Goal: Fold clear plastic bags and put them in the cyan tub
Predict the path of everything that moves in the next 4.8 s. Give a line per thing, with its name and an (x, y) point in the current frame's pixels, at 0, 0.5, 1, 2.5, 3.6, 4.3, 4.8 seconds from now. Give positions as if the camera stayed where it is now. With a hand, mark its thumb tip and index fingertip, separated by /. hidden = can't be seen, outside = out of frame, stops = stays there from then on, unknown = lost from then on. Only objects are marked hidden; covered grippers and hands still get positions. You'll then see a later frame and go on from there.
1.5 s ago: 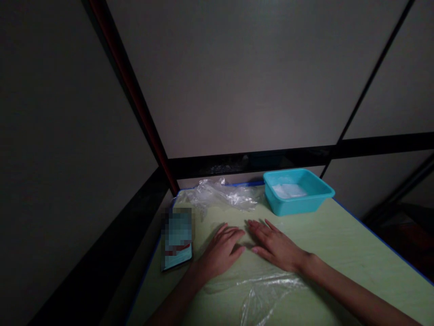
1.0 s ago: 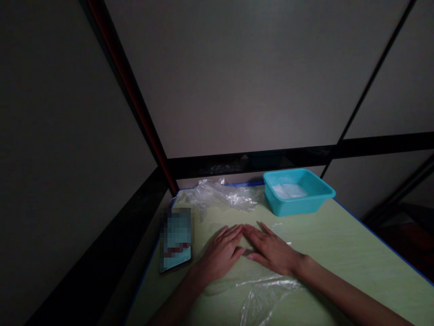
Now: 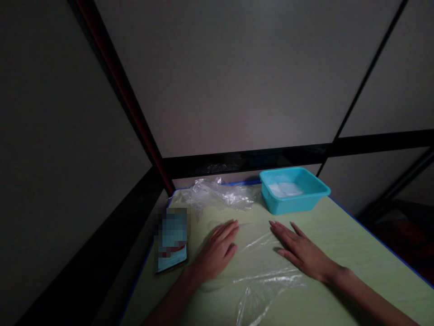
left hand: (235, 246)/(242, 229) (231, 240)/(240, 236) (232, 237)/(241, 232) (253, 246)/(253, 225) (234, 252)/(239, 229) (229, 256)/(237, 240) (228, 252)/(236, 237)

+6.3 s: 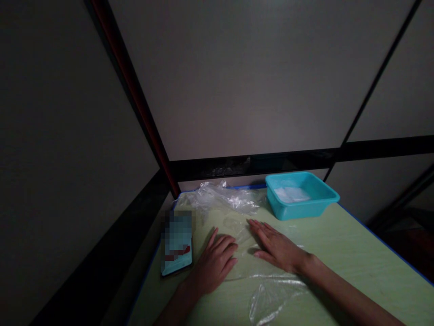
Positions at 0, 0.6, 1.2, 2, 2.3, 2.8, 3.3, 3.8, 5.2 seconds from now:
clear plastic bag: (258, 264) (262, 264) (265, 267) (262, 252) (263, 251) (266, 249) stops
left hand: (237, 261)/(241, 254) (241, 266)/(246, 262) (246, 270)/(254, 273) (244, 266)/(255, 261) (268, 302)/(279, 281) (269, 306)/(272, 273) (264, 293)/(266, 270) (258, 298)/(269, 271) (257, 292)/(269, 273)
right hand: (255, 258)/(248, 228) (285, 284)/(290, 287) (278, 305)/(286, 313) (276, 256)/(271, 263) (279, 248)/(273, 250) (299, 320)/(285, 281) (261, 323)/(261, 271) (258, 310)/(262, 262) (306, 296)/(302, 264)

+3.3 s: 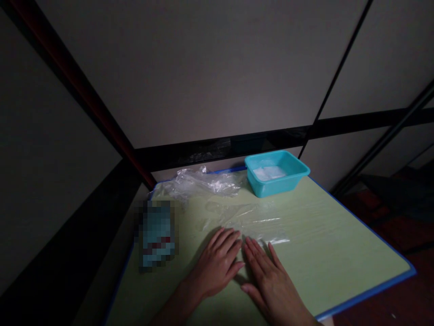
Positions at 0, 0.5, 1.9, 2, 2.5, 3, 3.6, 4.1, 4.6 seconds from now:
clear plastic bag: (245, 225) (245, 224) (247, 225) (247, 225) (248, 228) (249, 235) (251, 242) (251, 254) (254, 261)
left hand: (244, 264)/(246, 244) (240, 269)/(249, 244) (238, 264)/(248, 246) (239, 263)/(248, 245) (228, 244)/(237, 239) (225, 239)/(233, 230) (223, 236)/(227, 223) (224, 238)/(228, 224) (237, 255)/(224, 218)
right hand: (243, 287)/(241, 246) (239, 278)/(242, 237) (280, 258)/(277, 233) (282, 257)/(278, 234) (282, 250)/(276, 230) (291, 311)/(275, 266) outside/(264, 277) outside/(237, 307) (260, 263)/(251, 214)

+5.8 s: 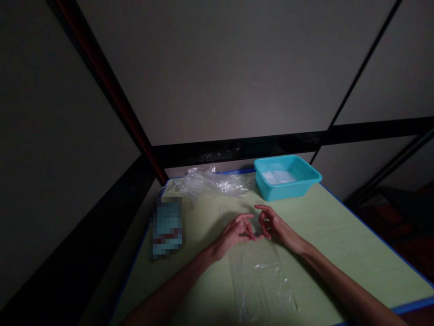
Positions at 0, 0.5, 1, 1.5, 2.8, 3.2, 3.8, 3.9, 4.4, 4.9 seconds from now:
clear plastic bag: (258, 263) (259, 258) (257, 262) (255, 262) (254, 260) (255, 253) (253, 231) (253, 228) (248, 226) (248, 227)
left hand: (242, 220)/(254, 217) (240, 217)/(250, 214) (240, 216)/(251, 214) (240, 217)/(250, 214) (232, 215)/(246, 219) (234, 218)/(248, 226) (230, 244)/(252, 235) (237, 245)/(252, 235) (239, 230)/(252, 227) (241, 225)/(253, 227)
right hand: (274, 217)/(255, 209) (267, 228)/(253, 218) (265, 258)/(246, 251) (289, 307)/(284, 306) (309, 314)/(303, 322) (304, 294)/(290, 289) (283, 220)/(283, 224) (281, 216)/(281, 219) (269, 227)/(270, 231) (264, 223)/(263, 233)

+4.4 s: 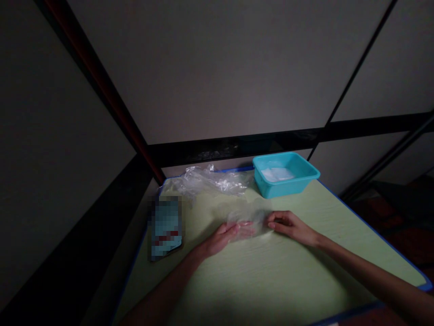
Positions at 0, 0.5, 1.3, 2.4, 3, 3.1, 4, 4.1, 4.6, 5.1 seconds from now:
left hand: (240, 228)/(252, 225) (242, 223)/(253, 225) (237, 219)/(245, 223) (237, 229)/(237, 211) (246, 241)/(236, 213) (247, 241)/(236, 213) (238, 263)/(244, 233) (239, 265)/(246, 236) (241, 269)/(253, 241) (234, 261)/(241, 237)
right hand: (269, 224)/(270, 228) (264, 220)/(263, 230) (263, 221)/(258, 205) (254, 223)/(248, 209) (250, 235)/(247, 210) (250, 235)/(247, 210) (268, 243)/(271, 246) (269, 242)/(271, 246) (270, 241)/(272, 245) (276, 240)/(278, 244)

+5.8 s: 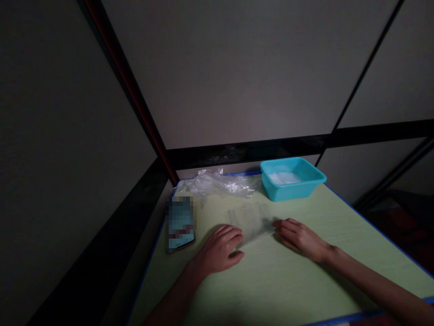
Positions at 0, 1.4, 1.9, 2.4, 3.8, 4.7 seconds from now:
clear plastic bag: (251, 223) (258, 233) (252, 243) (254, 235) (251, 231) (256, 231)
left hand: (243, 255)/(247, 243) (233, 222)/(231, 231) (247, 211)/(247, 208) (242, 203)/(245, 202) (229, 211)/(229, 213) (257, 228)/(252, 208)
right hand: (279, 236)/(275, 237) (278, 215)/(280, 219) (272, 234)/(279, 235) (282, 227)/(283, 226) (271, 239)/(259, 207) unknown

